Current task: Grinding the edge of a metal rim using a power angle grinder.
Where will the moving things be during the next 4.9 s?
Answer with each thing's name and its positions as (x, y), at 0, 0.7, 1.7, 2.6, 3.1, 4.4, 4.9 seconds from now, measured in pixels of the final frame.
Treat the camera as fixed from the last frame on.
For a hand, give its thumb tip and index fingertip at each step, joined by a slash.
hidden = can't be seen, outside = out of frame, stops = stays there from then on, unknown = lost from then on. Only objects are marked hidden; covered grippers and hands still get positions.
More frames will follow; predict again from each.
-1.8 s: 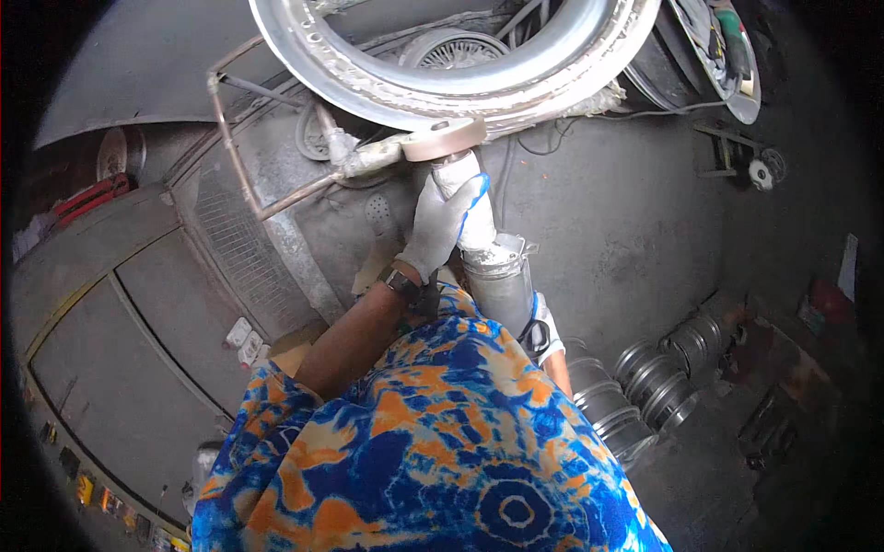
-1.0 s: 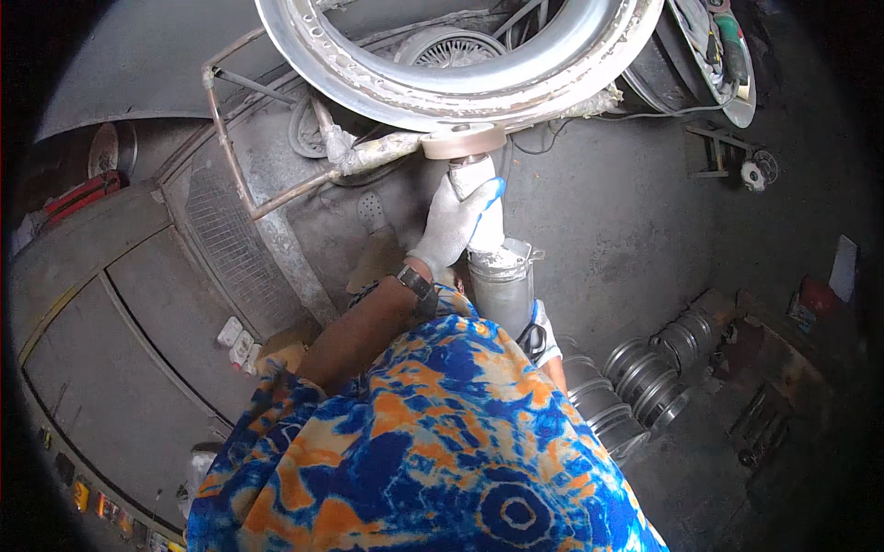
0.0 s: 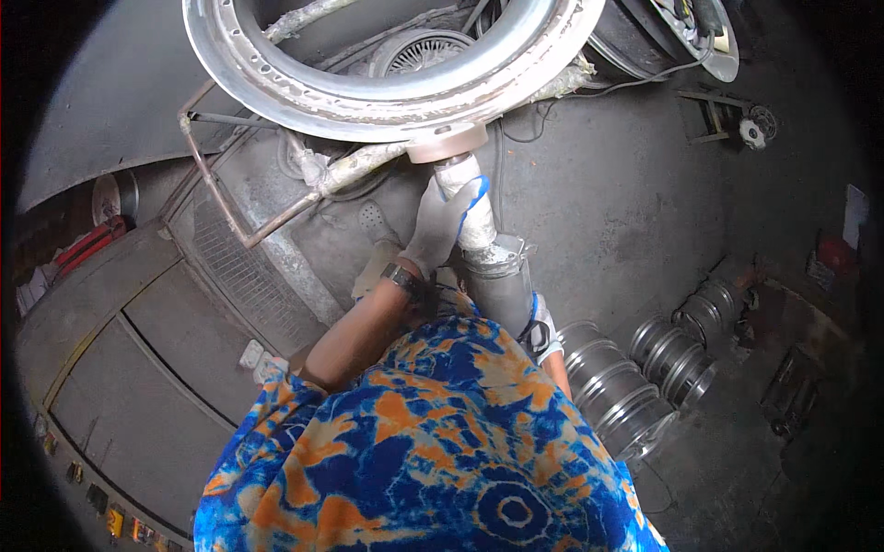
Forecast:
gray power grinder with abrasive wheel: (485, 248) (439, 243) (466, 238) (495, 232) (456, 225) (518, 216) (539, 213)
left hand: (477, 184)/(471, 175) (404, 178)/(406, 173) (441, 172)/(439, 162) (483, 156)/(486, 155) (426, 146)/(432, 146) (494, 141)/(494, 143) (521, 138)/(523, 140)
right hand: (533, 292)/(512, 298) (498, 286)/(500, 272) (533, 275)/(514, 288) (558, 299)/(534, 300) (529, 300)/(525, 281) (581, 279)/(565, 280) (591, 275)/(566, 281)

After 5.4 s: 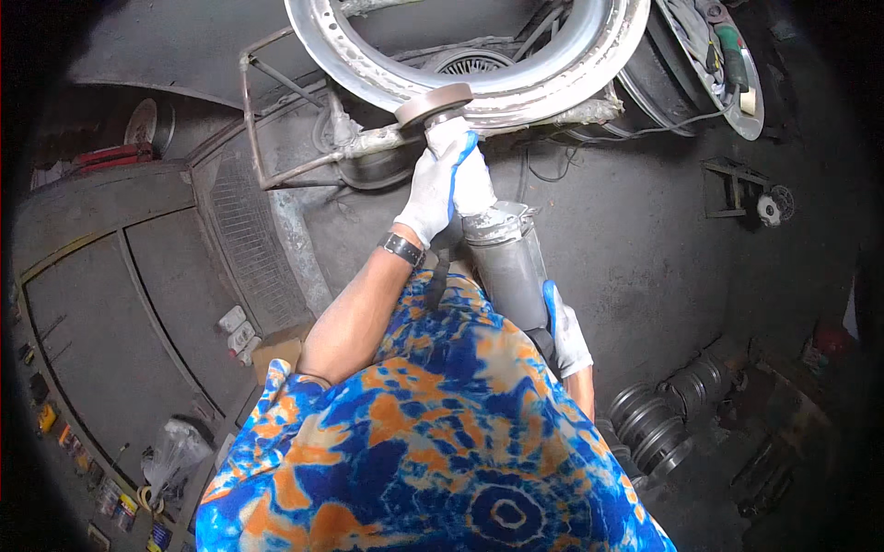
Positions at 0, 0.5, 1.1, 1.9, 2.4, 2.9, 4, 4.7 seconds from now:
gray power grinder with abrasive wheel: (488, 218) (582, 209) (526, 211) (601, 199) (535, 211) (576, 215) (564, 223) (558, 225)
left hand: (466, 137)/(472, 137) (571, 136)/(572, 139) (500, 133)/(502, 137) (583, 125)/(581, 128) (501, 139)/(501, 138) (564, 142)/(560, 142) (553, 151)/(543, 149) (549, 153)/(539, 152)
right hand: (550, 287)/(530, 304) (630, 276)/(604, 285) (595, 266)/(575, 280) (649, 265)/(627, 277) (600, 262)/(584, 286) (627, 272)/(601, 286) (613, 279)/(588, 293) (609, 283)/(582, 295)

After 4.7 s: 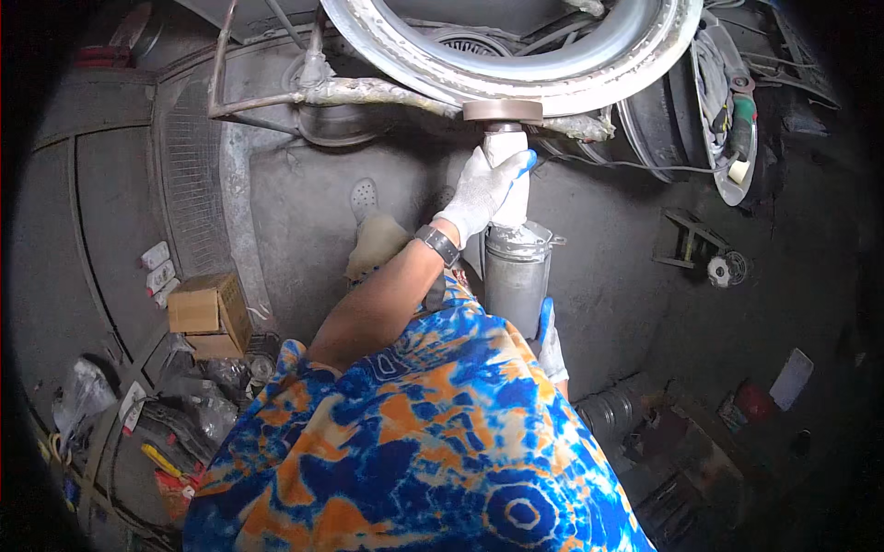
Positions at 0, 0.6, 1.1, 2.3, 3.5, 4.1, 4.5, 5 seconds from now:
gray power grinder with abrasive wheel: (514, 232) (485, 225) (529, 228) (473, 224) (470, 225) (488, 227) (527, 229) (471, 219)
left hand: (528, 156)/(516, 153) (496, 144)/(487, 142) (542, 156)/(527, 153) (487, 144)/(474, 140) (491, 145)/(481, 143) (510, 151)/(501, 147) (542, 156)/(533, 152) (481, 138)/(471, 135)
right hand: (551, 303)/(519, 308) (531, 292)/(501, 301) (568, 295)/(535, 303) (519, 292)/(486, 297) (509, 295)/(481, 296) (528, 299)/(502, 304) (561, 297)/(531, 303) (524, 286)/(494, 299)

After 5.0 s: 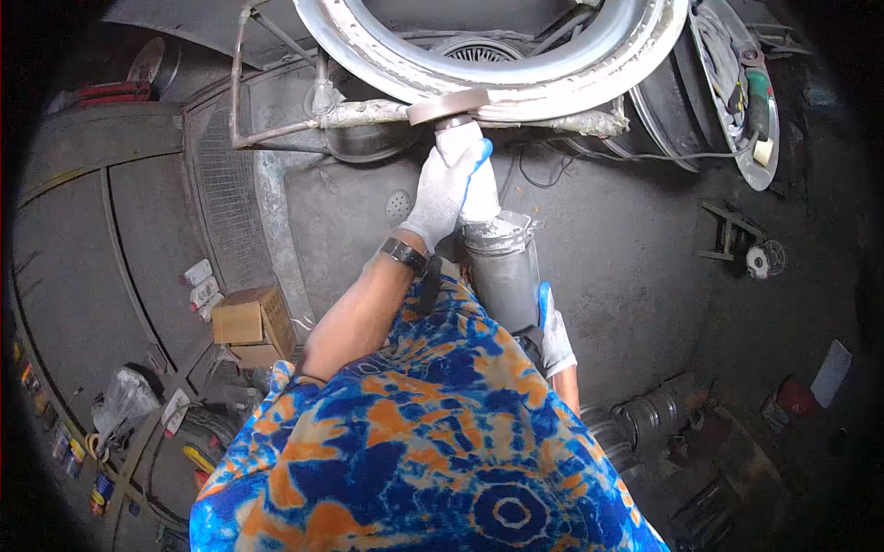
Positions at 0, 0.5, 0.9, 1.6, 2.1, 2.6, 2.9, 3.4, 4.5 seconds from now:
gray power grinder with abrasive wheel: (489, 225) (564, 223) (594, 215) (569, 223) (553, 224) (570, 221) (574, 223) (521, 223) (553, 227)
left hand: (486, 146)/(478, 143) (569, 151)/(561, 147) (592, 145)/(584, 143) (562, 147)/(553, 147) (544, 147)/(536, 144) (559, 147)/(551, 142) (565, 147)/(556, 147) (506, 150)/(503, 146) (549, 155)/(541, 152)
right hand: (548, 288)/(521, 303) (611, 287)/(583, 300) (643, 274)/(618, 285) (620, 286)/(595, 299) (610, 290)/(582, 305) (626, 284)/(600, 299) (625, 285)/(600, 298) (589, 276)/(565, 295) (607, 282)/(576, 294)

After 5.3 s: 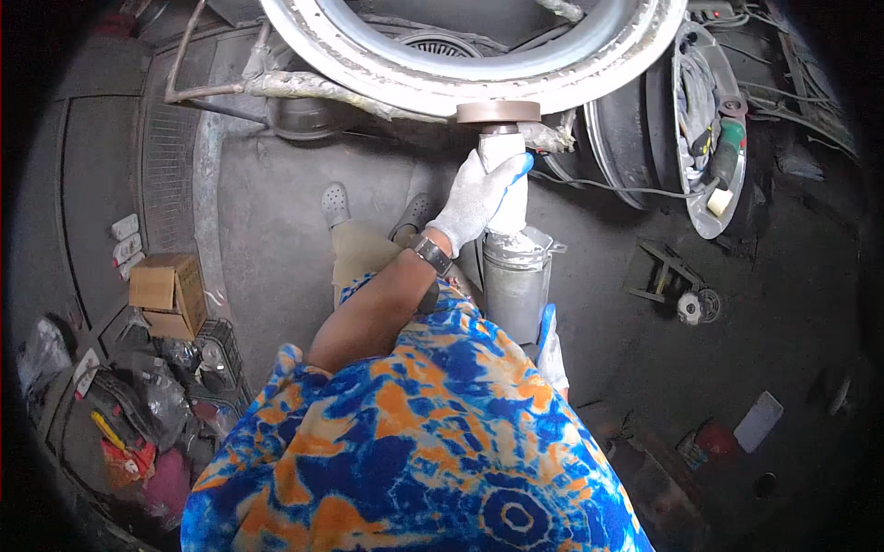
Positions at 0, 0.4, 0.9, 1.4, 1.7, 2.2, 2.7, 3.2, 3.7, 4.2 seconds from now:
gray power grinder with abrasive wheel: (512, 239) (458, 245) (448, 238) (519, 241) (482, 245) (402, 236) (467, 242) (510, 244) (488, 247) (410, 241)
left hand: (524, 160)/(519, 154) (468, 161)/(465, 154) (458, 157)/(450, 152) (535, 164)/(529, 154) (496, 164)/(488, 155) (409, 152)/(408, 147) (485, 167)/(477, 157) (529, 171)/(521, 161) (507, 175)/(498, 158) (418, 164)/(406, 149)
right hand: (554, 310)/(525, 316) (506, 312)/(479, 318) unknown

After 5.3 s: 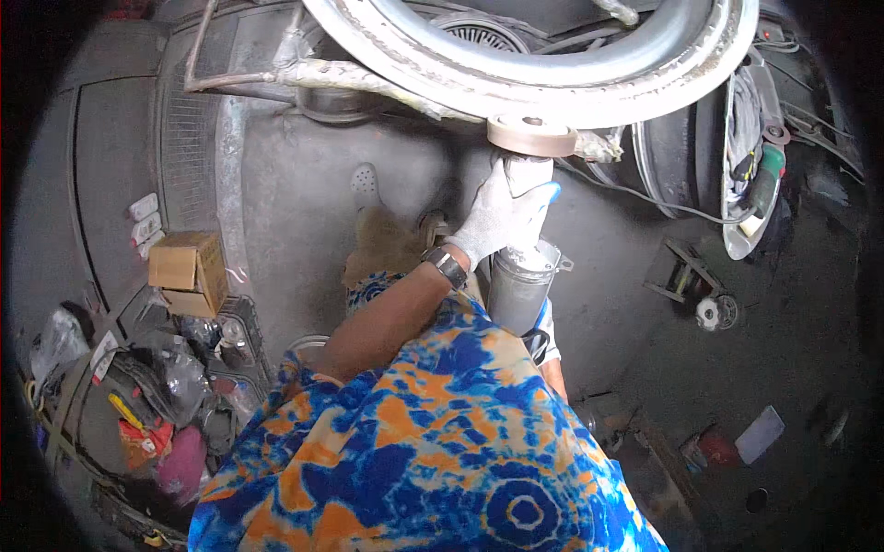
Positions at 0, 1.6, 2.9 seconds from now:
gray power grinder with abrasive wheel: (524, 254) (542, 245) (492, 245)
left hand: (545, 190)/(526, 169) (576, 190)/(565, 170) (522, 182)/(496, 161)
right hand: (537, 285)/(509, 280) (561, 279)/(538, 273) (513, 279)/(489, 275)

